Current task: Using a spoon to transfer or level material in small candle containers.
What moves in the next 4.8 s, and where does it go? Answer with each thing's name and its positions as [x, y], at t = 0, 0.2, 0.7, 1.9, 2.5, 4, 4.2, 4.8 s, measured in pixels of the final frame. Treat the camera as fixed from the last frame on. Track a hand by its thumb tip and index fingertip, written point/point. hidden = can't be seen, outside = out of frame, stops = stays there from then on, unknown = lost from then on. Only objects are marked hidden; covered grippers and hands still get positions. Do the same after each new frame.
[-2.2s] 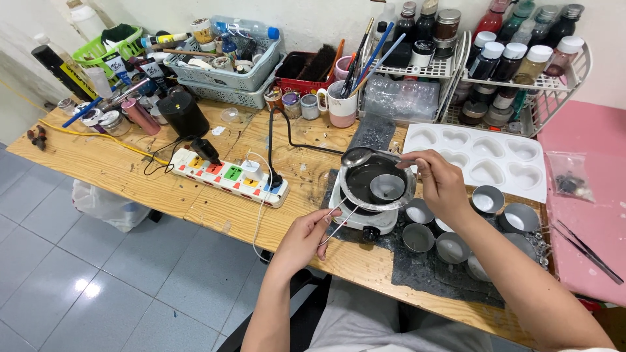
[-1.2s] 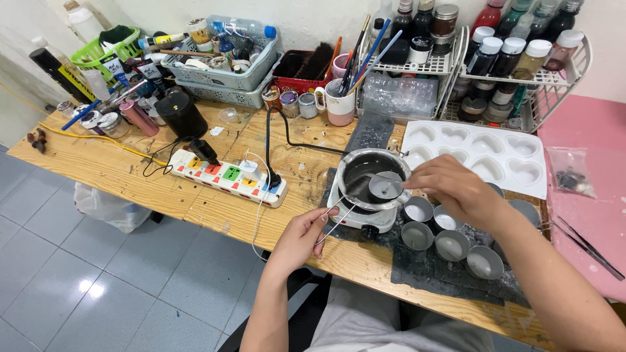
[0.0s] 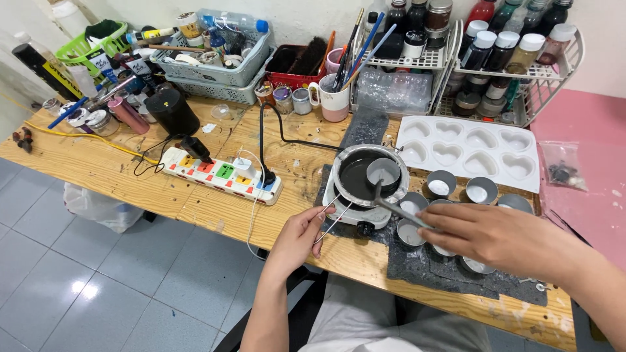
metal spoon: [396, 210] [384, 204] [432, 158] [421, 132] [440, 150] [409, 150] [396, 167] [392, 167]
small metal candle cup: [383, 173] [383, 174] [378, 169] [378, 169] [378, 169] [374, 169] [378, 171] [369, 185]
left hand: [324, 216]/[336, 212] [324, 216]/[337, 211] [344, 237]/[355, 228] [393, 249]/[401, 252] [395, 250]/[402, 253] [399, 250]/[406, 252] stops
right hand: [465, 244]/[415, 225] [452, 238]/[401, 218] [476, 190]/[462, 174] [464, 140]/[452, 135] [487, 156]/[474, 154] [448, 162]/[439, 157] [418, 181]/[410, 168] [415, 182]/[410, 172]

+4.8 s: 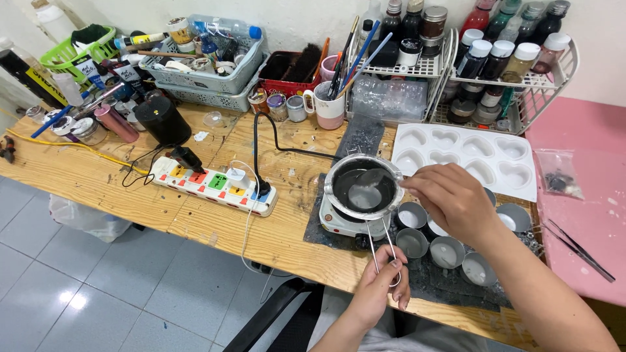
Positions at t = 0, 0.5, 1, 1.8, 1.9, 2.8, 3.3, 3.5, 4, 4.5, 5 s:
metal spoon: [387, 176] [385, 172] [393, 184] [394, 175] [396, 180] [385, 175] [379, 162] [384, 161] [389, 200] [401, 189] [402, 182]
small metal candle cup: [365, 195] [364, 184] [372, 199] [379, 188] [379, 193] [370, 201] [380, 189] [380, 185] [353, 179] [357, 184] [357, 184]
right hand: [411, 191]/[406, 181] [400, 172]/[399, 169] [414, 193]/[410, 190] [421, 176]/[417, 171] [416, 173]/[413, 171] [402, 156]/[392, 163] [414, 144]/[402, 150] [421, 157]/[412, 158] [404, 192]/[402, 192] [431, 165]/[418, 173] [440, 158]/[426, 166]

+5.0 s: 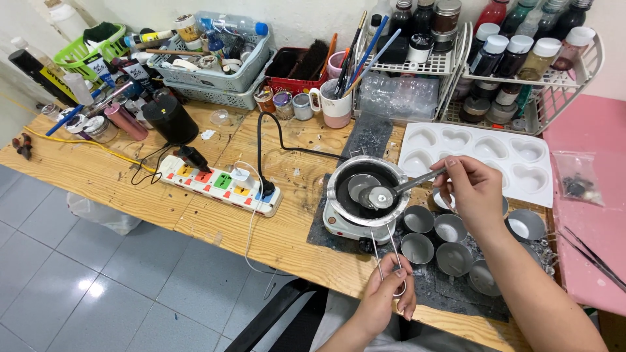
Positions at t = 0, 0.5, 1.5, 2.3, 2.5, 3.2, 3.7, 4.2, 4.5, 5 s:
metal spoon: [409, 184] [397, 171] [406, 183] [389, 188] [400, 184] [393, 201] [394, 203] [387, 203] [391, 192] [394, 203]
small metal candle cup: [363, 188] [370, 193] [373, 192] [363, 201] [364, 204] [376, 203] [378, 206] [371, 204] [376, 195] [368, 208]
left hand: [402, 270]/[408, 273] [401, 269]/[407, 273] [400, 270]/[407, 273] [405, 271]/[410, 272] [403, 267]/[411, 275] [429, 238]/[446, 252] [414, 246]/[430, 261] stops
right hand: [450, 160]/[434, 168] [434, 172]/[424, 170] [448, 162]/[433, 169] [412, 190]/[407, 182] [418, 192]/[416, 184] [408, 214]/[403, 204] [410, 223]/[405, 213] [409, 223]/[401, 213] [409, 215]/[402, 204] [412, 213]/[407, 205]

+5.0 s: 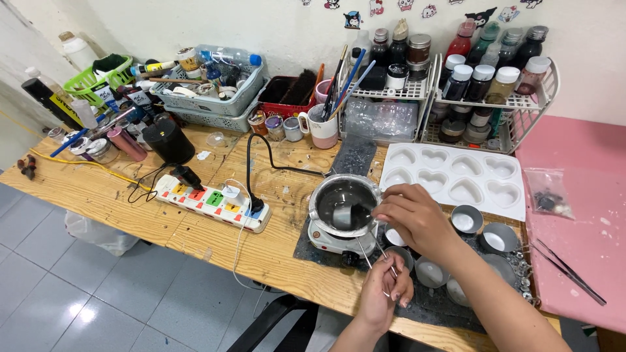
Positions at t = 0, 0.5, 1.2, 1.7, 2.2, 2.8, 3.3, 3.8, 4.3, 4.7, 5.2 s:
metal spoon: [364, 210] [365, 213] [360, 210] [355, 205] [365, 198] [367, 200] [362, 205] [357, 212] [372, 220] [380, 218] [371, 210]
small metal candle cup: [344, 217] [355, 215] [350, 214] [341, 210] [354, 205] [356, 206] [351, 212] [349, 214] [355, 221] stops
right hand: [381, 220]/[375, 212] [385, 221]/[378, 213] [381, 223]/[373, 216] [376, 219]/[369, 210] [384, 216]/[375, 207] [385, 221]/[375, 210] [377, 225]/[370, 216] [368, 216]/[364, 208] [384, 247]/[380, 236] [393, 248]/[391, 237] [386, 228]/[380, 220]

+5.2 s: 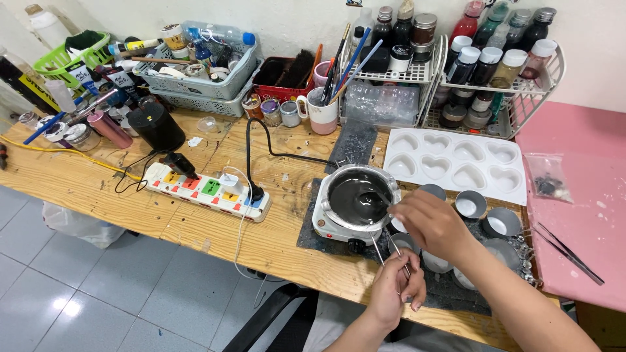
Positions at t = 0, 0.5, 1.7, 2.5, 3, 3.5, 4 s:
metal spoon: [382, 198] [391, 191] [411, 210] stops
small metal candle cup: [368, 207] [355, 207] [353, 210] [353, 210] [350, 211] [365, 211] [381, 212]
black tweezers: [571, 254] [571, 254] [598, 277] [417, 206] [364, 192] [387, 202] [416, 219]
right hand: [401, 217]/[395, 209] [425, 169]/[410, 178] [536, 222]/[556, 202] [425, 216]/[424, 200] [366, 200]/[371, 189] [397, 218]/[400, 211] [418, 224]/[419, 217]

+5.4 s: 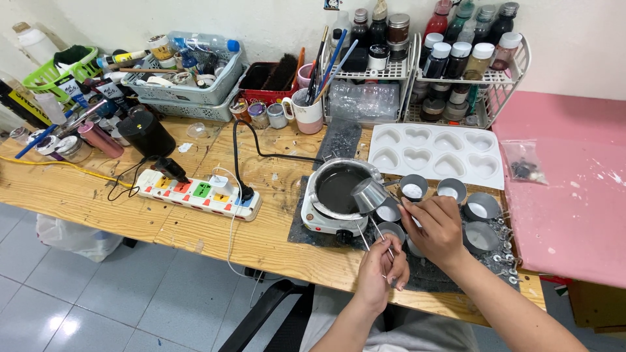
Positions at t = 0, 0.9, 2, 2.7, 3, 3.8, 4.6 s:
small metal candle cup: [368, 196] [368, 195] [369, 196] [369, 195] [369, 196] [403, 151] [451, 215]
black tweezers: [401, 205] [401, 205] [401, 205] [402, 205] [402, 206] [414, 138] [469, 198]
right hand: [402, 207]/[405, 202] [403, 207]/[405, 202] [403, 208]/[405, 202] [403, 208]/[405, 203] [403, 207]/[404, 199] [419, 145]/[430, 144] [478, 206]/[485, 201]

